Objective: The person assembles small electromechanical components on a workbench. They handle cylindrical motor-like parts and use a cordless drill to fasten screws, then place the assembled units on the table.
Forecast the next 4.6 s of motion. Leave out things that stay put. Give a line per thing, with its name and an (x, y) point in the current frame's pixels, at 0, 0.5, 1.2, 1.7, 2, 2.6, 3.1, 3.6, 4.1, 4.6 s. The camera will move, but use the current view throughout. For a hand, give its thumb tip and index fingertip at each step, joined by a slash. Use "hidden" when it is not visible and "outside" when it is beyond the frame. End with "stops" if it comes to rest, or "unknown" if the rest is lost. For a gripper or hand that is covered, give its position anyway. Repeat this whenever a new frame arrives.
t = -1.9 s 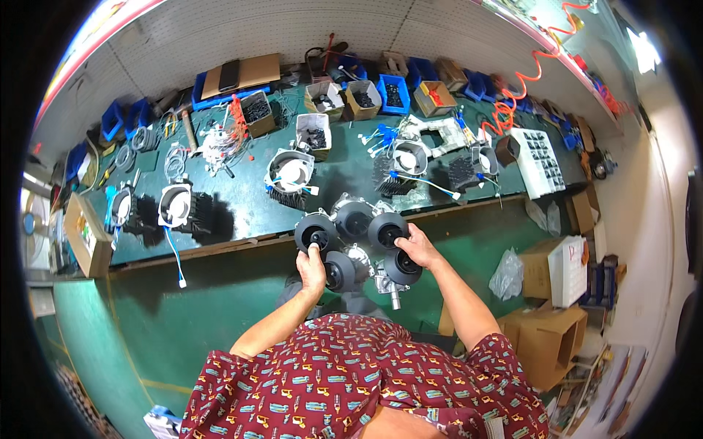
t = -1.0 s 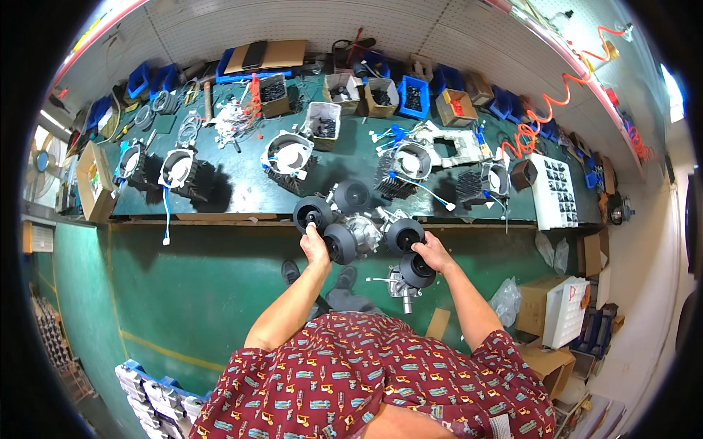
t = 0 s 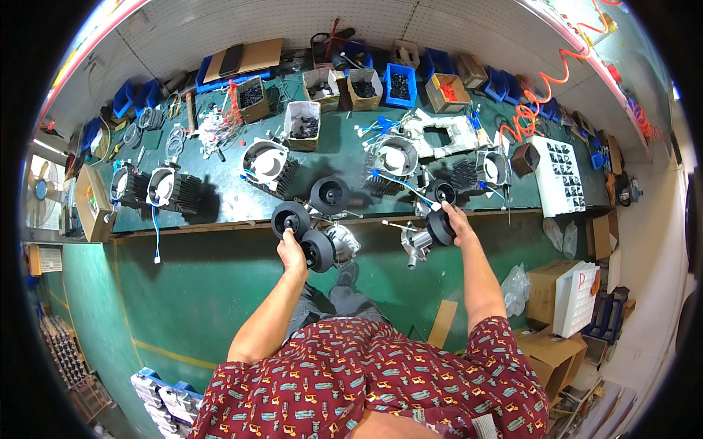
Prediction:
black impeller motor assembly: (325, 248) (322, 245) (310, 256) (254, 247) (249, 237) (242, 252) (253, 274) (276, 288) (243, 294) (163, 333)
black impeller motor assembly: (291, 219) (289, 217) (280, 219) (227, 213) (226, 197) stops
black impeller motor assembly: (434, 232) (401, 267) (330, 248) (317, 249) (322, 255) (444, 264) (523, 221) (503, 191) stops
left hand: (288, 227)/(298, 234) (287, 226)/(297, 232) (281, 226)/(287, 235) (230, 216)/(235, 227) (226, 200)/(235, 216) (221, 214)/(230, 232) (225, 238)/(234, 258) (245, 253)/(252, 274) (195, 279)/(220, 286) (120, 323)/(142, 321)
right hand: (443, 202)/(444, 205) (392, 242)/(395, 232) (345, 226)/(340, 200) (344, 225)/(341, 202) (346, 230)/(343, 207) (468, 253)/(466, 253) (523, 228)/(518, 231) (509, 193)/(502, 197) (390, 256)/(392, 262) (172, 326)/(170, 310)

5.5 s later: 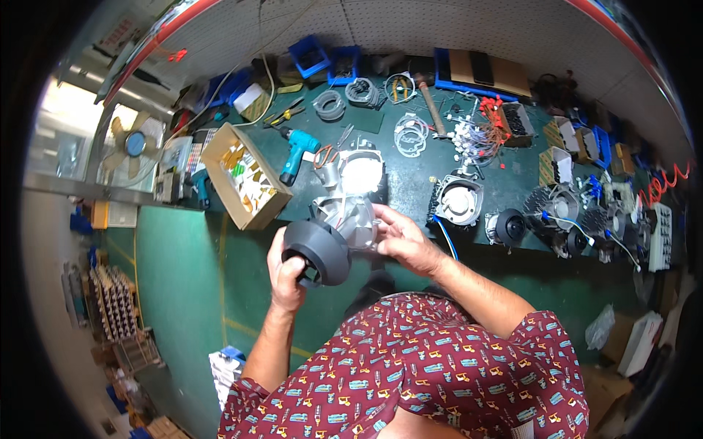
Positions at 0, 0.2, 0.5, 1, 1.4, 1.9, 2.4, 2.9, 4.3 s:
black impeller motor assembly: (327, 241) (314, 205) (339, 164) (354, 158) (356, 162) (356, 166) (354, 163) (360, 162) (360, 162)
black impeller motor assembly: (507, 227) (507, 227) (507, 227) (507, 227) (507, 227) (507, 227) (507, 227) (508, 226) (472, 208)
left hand: (299, 259)/(306, 229) (289, 213)/(303, 194) (318, 161)/(330, 155) (332, 149)/(338, 153) (343, 148)/(346, 156) (335, 197)/(333, 189) (341, 194)/(332, 191) (339, 196)/(336, 186) (436, 211)/(437, 194)
right hand: (379, 243)/(362, 206) (394, 207)/(383, 197) (418, 198)/(415, 195) (385, 202)/(387, 197) (374, 202)/(381, 193) (379, 201)/(384, 194) (376, 198)/(382, 194) (517, 232)/(525, 231) (487, 234)/(486, 223)

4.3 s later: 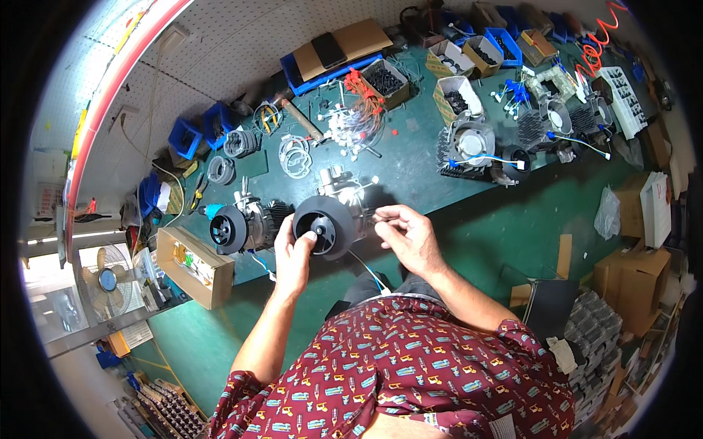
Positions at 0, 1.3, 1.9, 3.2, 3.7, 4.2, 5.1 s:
black impeller motor assembly: (332, 221) (338, 206) stops
black impeller motor assembly: (514, 165) (514, 165) (514, 165) (530, 127) (473, 133) (489, 135) (478, 137)
left hand: (311, 236)/(310, 215) (333, 232)/(322, 232) (334, 230)/(327, 220) (528, 136)/(508, 107) (447, 119)/(438, 117) (461, 123)/(452, 127) (438, 169)/(430, 163)
right hand: (378, 227)/(377, 213) (372, 224)/(377, 219) (466, 198)/(470, 195) (546, 149)/(548, 119) (483, 196)/(473, 187) (476, 207)/(466, 195) (474, 176)/(479, 172)

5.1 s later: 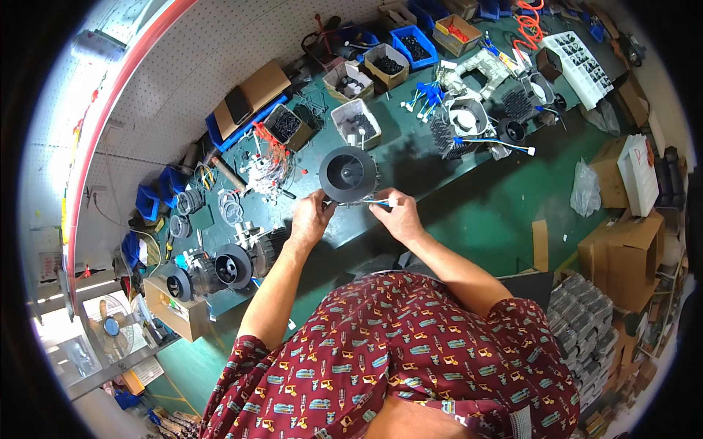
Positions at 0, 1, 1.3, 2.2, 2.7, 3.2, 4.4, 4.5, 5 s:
black impeller motor assembly: (512, 134) (512, 134) (512, 134) (532, 116) (494, 95) (475, 116) (452, 112) stops
left hand: (335, 206)/(328, 202) (344, 209)/(336, 204) (341, 210)/(333, 205) (494, 137)/(480, 125) (474, 105)/(458, 89) (458, 116)/(445, 110) (436, 145)/(423, 141) (440, 151)/(428, 145) (437, 155)/(428, 150)
right hand: (374, 205)/(380, 199) (386, 189)/(388, 180) (479, 172)/(479, 170) (541, 125)/(537, 126) (518, 101)/(509, 105) (492, 93)/(485, 90) (477, 144)/(477, 134) (476, 143)/(476, 133) (475, 143)/(479, 140)

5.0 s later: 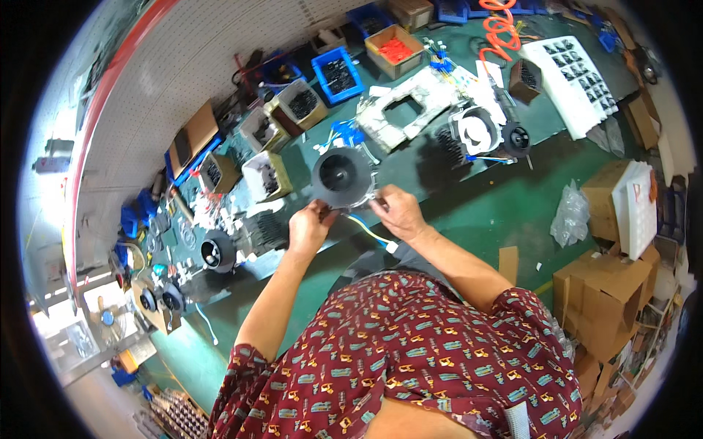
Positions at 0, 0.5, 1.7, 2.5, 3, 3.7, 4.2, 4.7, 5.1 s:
black impeller motor assembly: (514, 139) (514, 139) (519, 140) (545, 78) (493, 119) (493, 115) (484, 122) (490, 119) (494, 118)
left hand: (330, 215)/(323, 208) (326, 216)/(321, 210) (436, 154)/(431, 149) (520, 90)/(498, 82) (456, 110)/(450, 114) (465, 109)/(458, 114) (455, 168)/(444, 162) (456, 163)/(447, 161) (466, 161)/(457, 155)
right hand: (372, 204)/(379, 199) (384, 206)/(386, 196) (521, 138)/(519, 134) (546, 108)/(531, 89) (499, 147)/(493, 142) (486, 152)/(482, 142) (484, 153)/(483, 146) (485, 152)/(487, 148) (494, 148)/(494, 143)

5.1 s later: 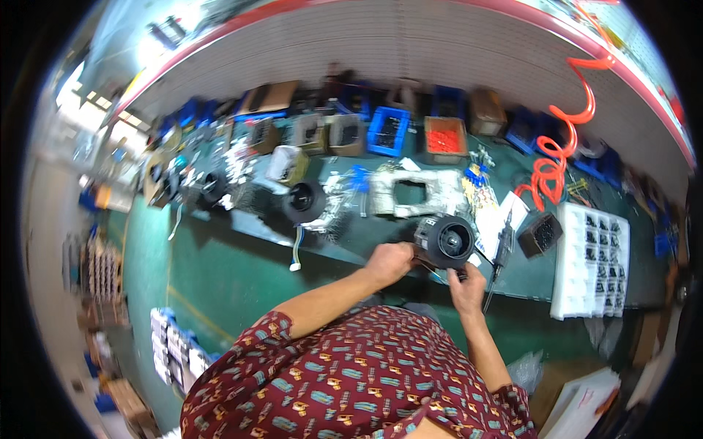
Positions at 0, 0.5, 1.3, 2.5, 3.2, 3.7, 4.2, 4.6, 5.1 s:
teal cordless drill: (180, 162) (180, 162) (180, 162) (180, 162) (184, 168) (176, 166) (112, 191) (112, 195) (121, 197)
left hand: (418, 263)/(416, 254) (368, 282)/(363, 277) (281, 298)/(281, 300) (193, 270)/(194, 270) (184, 179)/(180, 169) (178, 176)/(174, 165) (121, 193)/(122, 190) (122, 201)/(123, 197) (133, 206)/(135, 197)
right hand: (452, 269)/(456, 266) (456, 270)/(461, 267) (399, 307)/(405, 310) (302, 295)/(308, 297) (256, 357)/(257, 360) (215, 232)/(218, 231) (279, 145)/(282, 143) (281, 144)/(286, 140) (272, 133)/(274, 129)

